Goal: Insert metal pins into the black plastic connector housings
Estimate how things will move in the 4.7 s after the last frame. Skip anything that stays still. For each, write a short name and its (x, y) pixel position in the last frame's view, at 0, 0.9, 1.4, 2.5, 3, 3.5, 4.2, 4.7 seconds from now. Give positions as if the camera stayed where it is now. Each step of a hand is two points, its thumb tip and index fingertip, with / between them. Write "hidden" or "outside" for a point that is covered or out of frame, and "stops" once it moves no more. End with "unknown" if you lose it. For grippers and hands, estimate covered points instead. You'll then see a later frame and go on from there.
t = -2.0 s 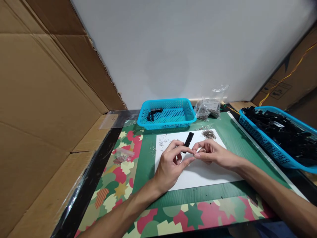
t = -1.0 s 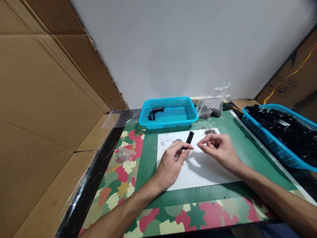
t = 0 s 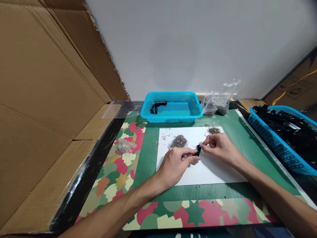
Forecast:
black plastic connector housing: (197, 151) (197, 152) (197, 153) (215, 164) hidden hidden hidden hidden
left hand: (200, 158)/(199, 153) (200, 159)/(199, 156) (201, 161)/(200, 156) (217, 183)/(220, 170) (300, 130)/(300, 122) (242, 122)/(255, 122) (150, 104)/(148, 104) (158, 106)/(154, 103)
right hand: (202, 146)/(205, 151) (218, 124)/(207, 133) (202, 134)/(205, 146) (201, 130)/(202, 142) (194, 133)/(201, 141) (220, 127)/(221, 134) (210, 142)/(208, 143) (213, 140)/(212, 142)

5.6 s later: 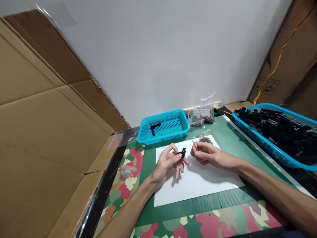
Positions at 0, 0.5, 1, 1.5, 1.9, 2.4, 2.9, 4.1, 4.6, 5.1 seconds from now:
black plastic connector housing: (182, 153) (187, 162) (188, 160) (195, 164) (193, 161) stops
left hand: (184, 154)/(177, 155) (187, 162)/(192, 160) (189, 160)/(192, 164) (195, 169)/(199, 174) (190, 162)/(195, 169) (193, 163)/(197, 170) (191, 162)/(196, 169) stops
right hand: (195, 153)/(199, 157) (193, 154)/(194, 154) (197, 151)/(199, 150) (199, 158)/(198, 151) (202, 159)/(198, 150) (203, 160)/(197, 153) (202, 159)/(197, 155) (200, 141)/(198, 148) (196, 149)/(202, 157) (196, 151)/(202, 159)

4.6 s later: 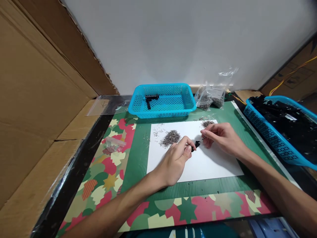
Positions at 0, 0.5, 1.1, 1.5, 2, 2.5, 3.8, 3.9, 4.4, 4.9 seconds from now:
black plastic connector housing: (195, 145) (195, 145) (196, 146) (184, 130) (180, 130) (175, 126) (154, 120) (155, 120) (162, 122) (165, 122)
left hand: (192, 145)/(195, 152) (193, 145)/(195, 152) (193, 143)/(194, 151) (184, 134)/(181, 140) (183, 136)/(181, 140) (181, 133)/(182, 135) (159, 124)/(159, 129) (160, 124)/(160, 129) (169, 128)/(169, 131) (171, 129)/(171, 132)
right hand: (200, 132)/(203, 141) (200, 134)/(203, 143) (206, 125)/(209, 138) (206, 127)/(208, 132) (201, 132)/(200, 134) (205, 133)/(203, 134) (182, 147)/(183, 149) (182, 147)/(183, 150) (184, 150)/(183, 150) (185, 149)/(181, 149)

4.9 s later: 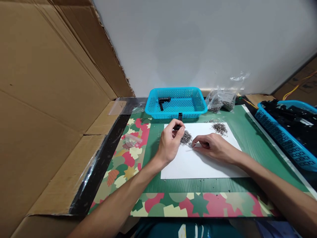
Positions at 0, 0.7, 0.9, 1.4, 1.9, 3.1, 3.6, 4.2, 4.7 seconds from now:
black plastic connector housing: (179, 120) (179, 120) (179, 120) (183, 122) (189, 122) (195, 128) (197, 130) (197, 131) (201, 135)
thin metal pin: hidden hidden hidden hidden (207, 129) hidden (212, 147) (210, 148) hidden
left hand: (185, 127)/(184, 130) (185, 127)/(184, 131) (185, 126)/(185, 131) (190, 130)/(191, 133) (201, 138)/(196, 139) (197, 138)/(198, 123) (197, 140)/(201, 120) (197, 141)/(201, 123) (194, 133)/(201, 128)
right hand: (196, 147)/(192, 147) (199, 154)/(198, 154) (197, 152)/(196, 152) (197, 146)/(198, 150) (199, 138)/(197, 140) unknown

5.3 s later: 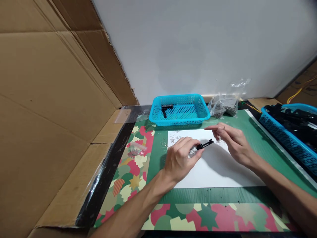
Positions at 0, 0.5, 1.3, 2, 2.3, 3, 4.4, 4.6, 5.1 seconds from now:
black plastic connector housing: (205, 145) (204, 153) (205, 153) (208, 146) (200, 144) hidden hidden hidden hidden
black plastic connector housing: (164, 112) (164, 112) (164, 112) (164, 112) (164, 112) (164, 112) (178, 121) (187, 142) (192, 149)
thin metal pin: hidden (212, 137) (211, 137) (223, 127) hidden hidden hidden hidden hidden
left hand: (202, 150)/(201, 145) (201, 156)/(203, 153) (203, 155)/(203, 153) (201, 151)/(203, 147) (197, 146)/(199, 141) (178, 126)/(183, 124) (183, 120)/(178, 114) (190, 134)/(184, 133) (197, 140)/(194, 139)
right hand: (217, 130)/(206, 131) (204, 140)/(208, 151) (204, 139)/(207, 151) (218, 129)/(218, 144) (210, 135)/(206, 138) (298, 98)/(294, 104) (199, 148)/(198, 149) (202, 143)/(204, 147) (205, 142)/(201, 141)

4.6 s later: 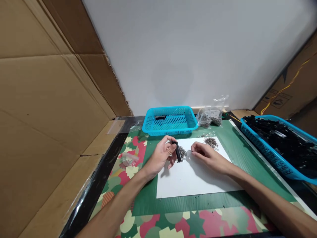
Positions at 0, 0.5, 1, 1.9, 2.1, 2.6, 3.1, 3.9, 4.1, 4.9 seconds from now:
black plastic connector housing: (177, 151) (183, 159) (178, 158) (182, 151) (185, 156) (182, 162) (183, 162) (184, 158) (185, 157) (187, 158)
thin metal pin: hidden hidden hidden hidden hidden hidden hidden (197, 166) (198, 170) (197, 173)
left hand: (179, 144)/(175, 143) (185, 150)/(184, 149) (180, 146)/(181, 151) (181, 147)/(181, 152) (186, 151)/(182, 155) (188, 152)/(186, 160) (192, 158)/(189, 161) (185, 151)/(191, 150) (185, 151)/(193, 149) (188, 154)/(194, 154)
right hand: (191, 152)/(193, 156) (192, 151)/(190, 151) (194, 149)/(195, 149) (196, 153)/(197, 152) (197, 154)/(198, 153) (195, 160)/(195, 159) (194, 163)/(192, 165) (195, 164)/(195, 168) (196, 165)/(191, 169) (192, 168)/(190, 173)

